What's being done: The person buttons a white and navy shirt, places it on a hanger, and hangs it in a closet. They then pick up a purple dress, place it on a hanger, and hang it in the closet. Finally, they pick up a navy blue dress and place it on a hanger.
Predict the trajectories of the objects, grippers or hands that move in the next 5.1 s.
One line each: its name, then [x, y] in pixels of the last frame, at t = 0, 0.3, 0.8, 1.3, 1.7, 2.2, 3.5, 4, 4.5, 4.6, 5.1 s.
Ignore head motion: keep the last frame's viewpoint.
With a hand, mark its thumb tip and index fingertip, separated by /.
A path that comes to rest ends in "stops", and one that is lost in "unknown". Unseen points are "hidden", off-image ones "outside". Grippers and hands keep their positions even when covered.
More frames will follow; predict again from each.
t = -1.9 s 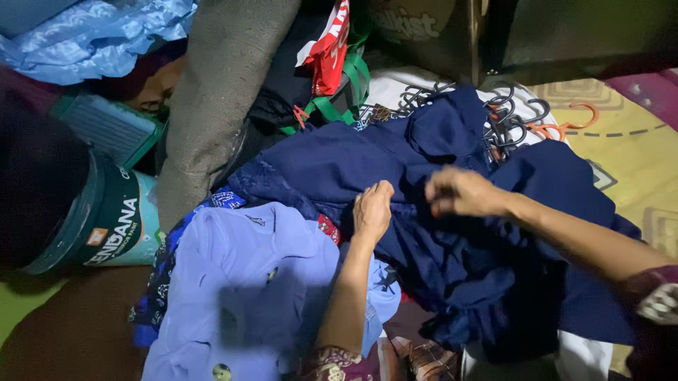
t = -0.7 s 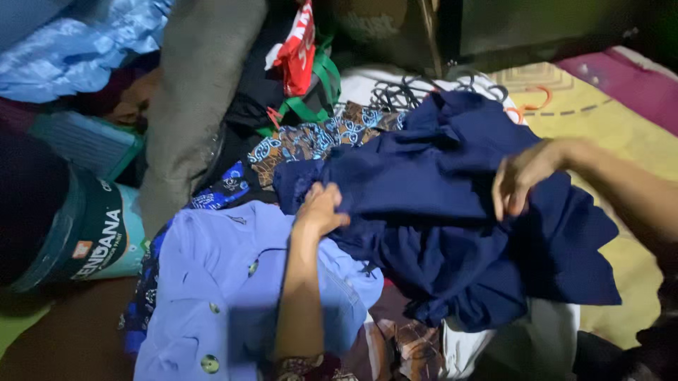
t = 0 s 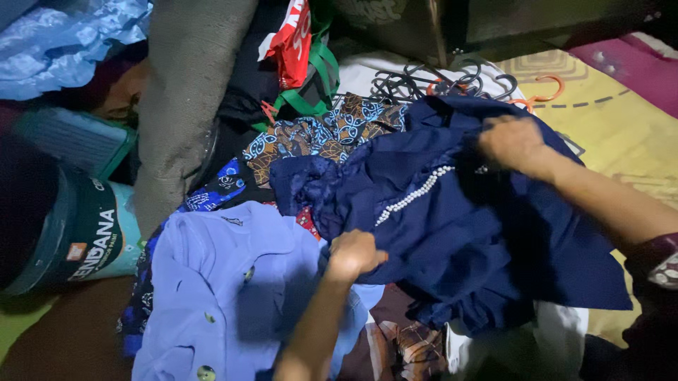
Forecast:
navy blue dress with pearl trim: [450, 217] [449, 215] [469, 230] [470, 247] [430, 226] [425, 228] [416, 202] [412, 234] [394, 211] [398, 216] [415, 234]
left hand: [381, 251]/[367, 244] [402, 200]/[404, 185] [390, 192]/[390, 177] [413, 222]/[415, 208] [267, 157]/[274, 145] [337, 238]/[329, 215] [262, 156]/[275, 146] [355, 176]/[353, 160] [246, 168]/[234, 138] [272, 167]/[247, 131] [382, 204]/[381, 161]
right hand: [484, 154]/[485, 149] [443, 174]/[432, 163] [440, 193]/[411, 164] [442, 172]/[452, 172] [479, 112]/[467, 97] [449, 257]/[413, 245] [506, 61]/[490, 69] [387, 177]/[356, 145] [453, 133]/[449, 133] [450, 143]/[448, 148] [435, 227]/[419, 213]

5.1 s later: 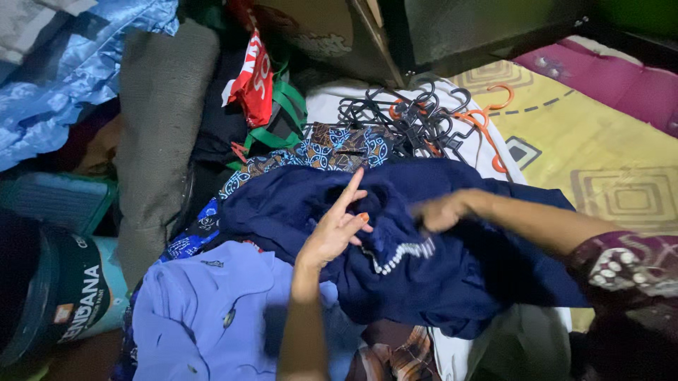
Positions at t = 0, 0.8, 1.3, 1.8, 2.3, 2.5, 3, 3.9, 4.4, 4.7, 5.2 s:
navy blue dress with pearl trim: [408, 243] [413, 238] [428, 241] [436, 247] [460, 261] [463, 261] [470, 249] [445, 241] [445, 243] [445, 245] [447, 248]
orange plastic hanger: [475, 122] [478, 105] [495, 4] [348, 123] [356, 229] [352, 245] [398, 242] [405, 290] stops
left hand: [365, 220]/[360, 179] [350, 200]/[317, 193] [340, 187]/[330, 188] [322, 170]/[325, 167] [312, 192]/[309, 187] [315, 187]/[314, 184] [328, 213]/[329, 212] [393, 199]/[402, 201] stops
right hand: [425, 235]/[409, 223] [497, 107]/[493, 106] [572, 6]/outside [420, 84]/[413, 61] [429, 162]/[411, 159] [428, 165]/[410, 159] [461, 212]/[433, 206] [417, 201]/[420, 188] [413, 216]/[406, 208] [413, 224]/[404, 209] [405, 209]/[403, 205]

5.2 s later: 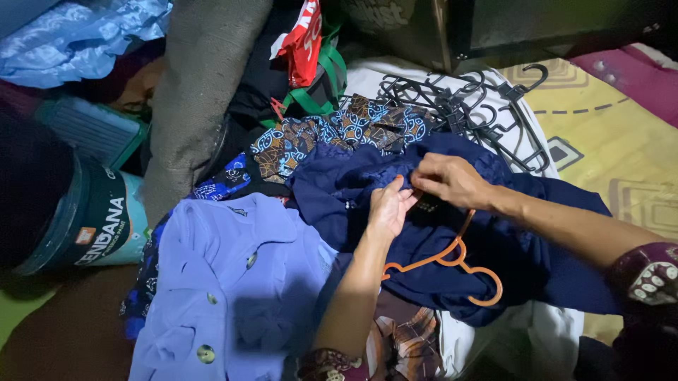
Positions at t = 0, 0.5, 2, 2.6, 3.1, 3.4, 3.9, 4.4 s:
navy blue dress with pearl trim: [450, 228] [448, 229] [444, 224] [444, 229] [437, 231] [450, 226] [451, 225] [463, 217]
orange plastic hanger: [429, 250] [429, 250] [429, 250] [429, 250] [429, 250] [428, 248] [441, 243] [467, 104]
left hand: [400, 178]/[409, 178] [397, 176]/[408, 180] [395, 172]/[394, 180] [395, 173]/[396, 180] [386, 170]/[389, 180] [376, 184]/[369, 168] [353, 196]/[351, 178] [330, 170]/[338, 145]
right hand: [418, 184]/[416, 180] [416, 193]/[415, 183] [402, 176]/[405, 180] [414, 176]/[411, 179] [409, 167]/[407, 167] [452, 208]/[447, 218] [456, 227]/[444, 218] [515, 99]/[509, 113]

